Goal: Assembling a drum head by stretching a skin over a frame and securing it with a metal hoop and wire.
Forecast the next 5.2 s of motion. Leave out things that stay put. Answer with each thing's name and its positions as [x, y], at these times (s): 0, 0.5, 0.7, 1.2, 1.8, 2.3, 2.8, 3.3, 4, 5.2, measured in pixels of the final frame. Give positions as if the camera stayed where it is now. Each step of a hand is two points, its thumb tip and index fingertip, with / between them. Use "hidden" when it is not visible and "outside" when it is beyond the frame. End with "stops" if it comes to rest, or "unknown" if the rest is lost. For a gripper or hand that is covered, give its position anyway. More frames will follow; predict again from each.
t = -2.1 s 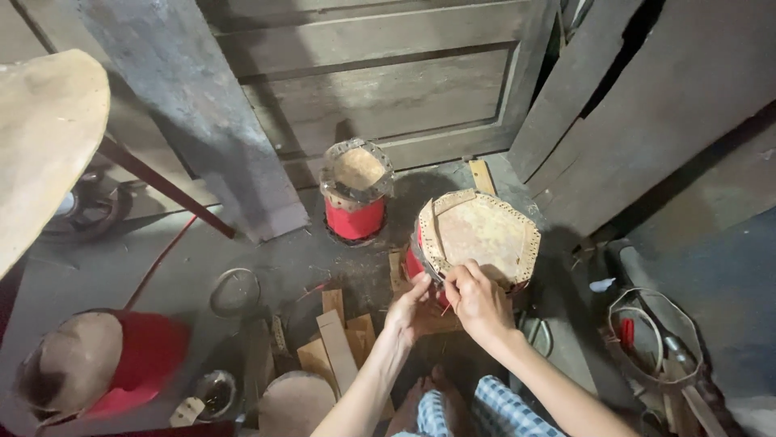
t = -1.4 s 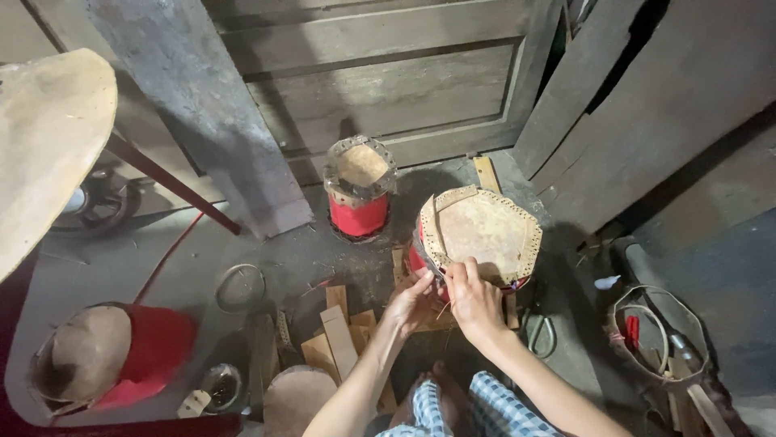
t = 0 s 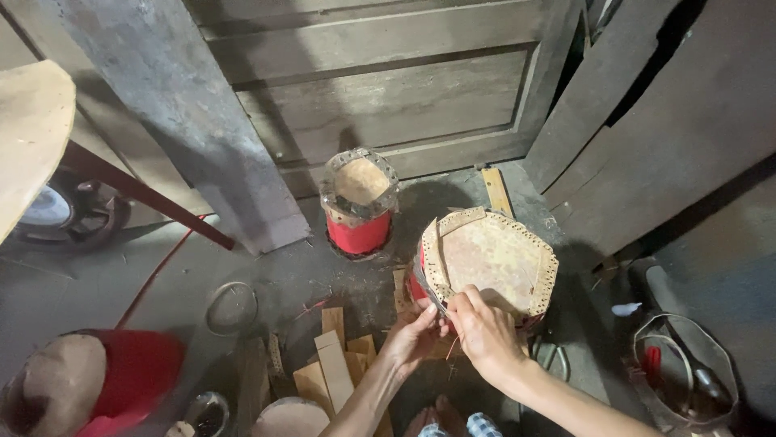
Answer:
short red wire: [452, 347] [458, 324] [468, 334] [465, 336] [465, 339] [467, 341] [465, 343] [466, 337] [450, 334] [453, 342]
right hand: [454, 312]/[456, 309] [458, 316]/[459, 317] [458, 321]/[457, 319] [461, 319]/[458, 317] [458, 316]/[456, 313] [456, 316]/[454, 312] [451, 313]/[452, 309] [446, 313]/[449, 310] [444, 316]/[454, 312] [440, 319]/[448, 316]

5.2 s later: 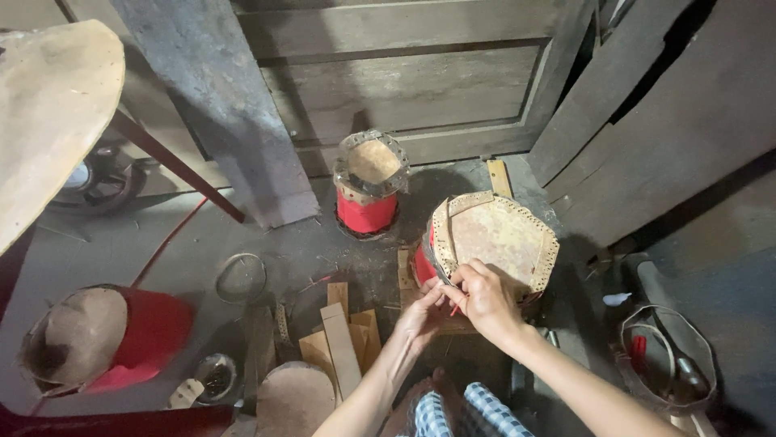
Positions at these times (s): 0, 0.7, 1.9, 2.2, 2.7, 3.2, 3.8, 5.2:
perforated metal hoop: [436, 269] [436, 269] [443, 277] [446, 278] [449, 284] stops
short red wire: [455, 310] [452, 311] hidden hidden [590, 292] [592, 295] [595, 295] hidden
right hand: [444, 289]/[451, 286] [449, 286]/[453, 284] [508, 276]/[503, 274] [561, 280]/[563, 276] [559, 274]/[554, 276] [559, 275]/[554, 269] [557, 272]/[550, 269] [580, 284]/[585, 271]

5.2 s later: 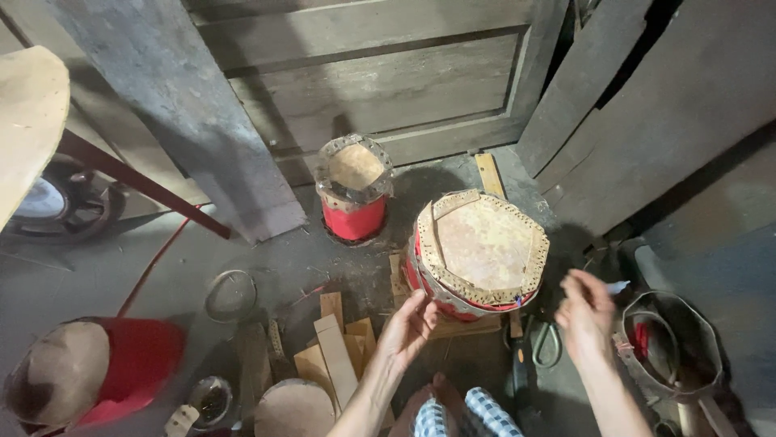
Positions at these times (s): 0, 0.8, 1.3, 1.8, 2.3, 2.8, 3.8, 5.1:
perforated metal hoop: [436, 294] [431, 284] [427, 278] [468, 262] [631, 193] [466, 206] [455, 256] [374, 232]
short red wire: hidden hidden hidden hidden [723, 376] [595, 324] [580, 347] [457, 318]
left hand: [420, 296]/[423, 294] [421, 295]/[430, 294] [408, 289]/[418, 291] [391, 241]/[397, 243] [491, 230]/[498, 212] [470, 254]/[467, 245] [466, 320]/[469, 308] [381, 306]/[377, 302]
right hand: [571, 283]/[575, 269] [444, 293]/[450, 286] [447, 294]/[452, 293] [508, 343]/[507, 337] [665, 334]/[676, 317] [546, 315]/[546, 306] [506, 335]/[498, 327] [403, 317]/[396, 306]

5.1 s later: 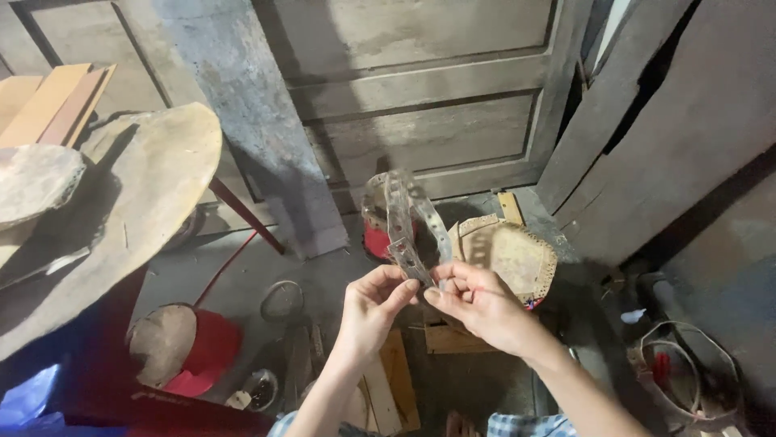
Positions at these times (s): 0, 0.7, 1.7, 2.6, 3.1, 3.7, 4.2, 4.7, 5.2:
perforated metal hoop: [415, 231] [461, 241] [476, 240] [475, 245] [465, 240] [445, 229] [428, 225] [408, 246] [423, 288]
short red wire: [473, 295] hidden hidden hidden [479, 266] [466, 271] [478, 289] [452, 284] [426, 281]
left hand: [417, 284]/[414, 282] [445, 291]/[451, 284] [452, 272]/[456, 267] [453, 268]/[459, 267] [449, 269]/[452, 262] [451, 271]/[451, 264] [439, 277]/[434, 269] [416, 278]/[416, 273] [404, 295]/[400, 259]
right hand: [434, 292]/[428, 286] [493, 297]/[482, 283] [490, 265]/[483, 269] [473, 271]/[457, 265] [487, 273]/[479, 253] [464, 283]/[463, 267] [459, 293]/[451, 267] [446, 286]/[442, 276] [435, 282]/[442, 275]

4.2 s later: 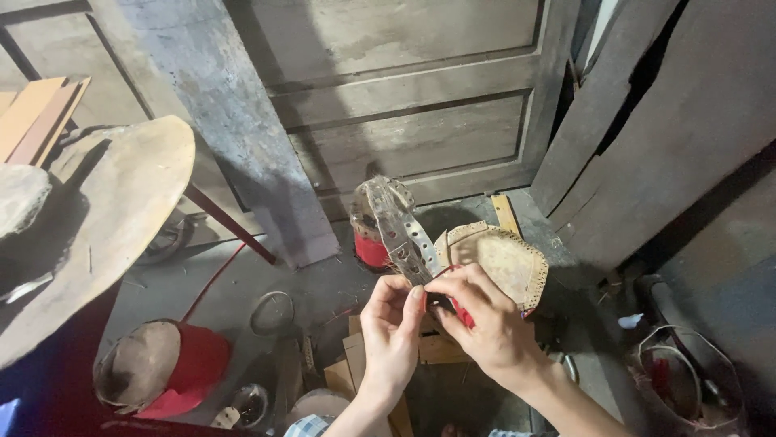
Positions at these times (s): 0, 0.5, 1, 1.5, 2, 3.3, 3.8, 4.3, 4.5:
perforated metal hoop: [406, 243] [388, 264] [404, 308] [418, 343] [393, 340] [390, 338] [399, 361] [414, 366] [408, 342]
short red wire: [458, 308] [432, 304] [407, 300] [402, 322] [398, 313] [411, 307] [429, 326] [412, 328] [405, 314]
left hand: [421, 295]/[415, 287] [398, 296]/[398, 291] [386, 315]/[380, 278] [390, 325]/[408, 310] [394, 324]/[402, 319] [398, 320]/[400, 317] [402, 334]/[407, 334] [410, 338]/[411, 334] [405, 326]/[404, 320]
right hand: [440, 312]/[429, 287] [427, 306]/[421, 295] [416, 301]/[423, 293] [412, 315]/[417, 305] [408, 308]/[409, 300] [415, 330]/[406, 311] [413, 346]/[413, 329] [423, 332]/[431, 328] [420, 311]/[417, 309]

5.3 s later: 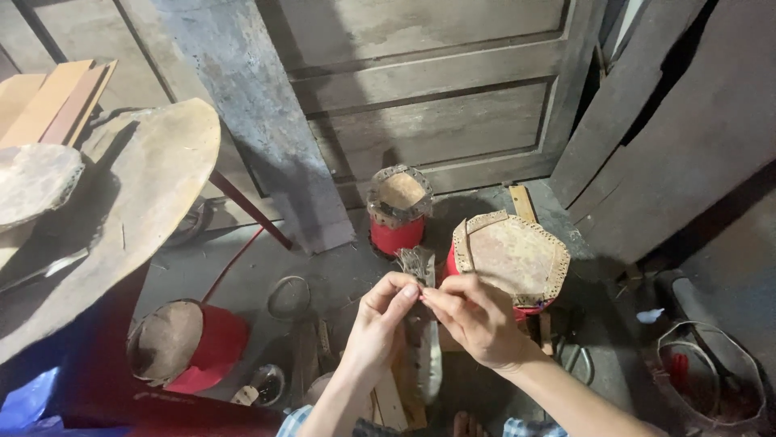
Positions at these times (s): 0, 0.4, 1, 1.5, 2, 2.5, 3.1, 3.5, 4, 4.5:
perforated metal hoop: [421, 328] [423, 320] [409, 301] [430, 332] [422, 311] [387, 272] [414, 326] [428, 338] [439, 361] [417, 324]
left hand: [413, 290]/[418, 291] [393, 284]/[400, 284] [400, 290]/[401, 280] [405, 289]/[405, 290] [398, 287]/[398, 288] [427, 311]/[433, 304] [405, 299]/[406, 296] [402, 289]/[406, 290] [412, 292]/[414, 296] [423, 307]/[425, 295]
right hand: [428, 298]/[425, 291] [432, 297]/[432, 274] [440, 306]/[436, 300] [431, 303]/[432, 309] [432, 298]/[451, 310] [442, 300]/[455, 306] [440, 301]/[437, 288] [437, 299]/[447, 309] [445, 291]/[440, 297] [440, 306]/[429, 297]

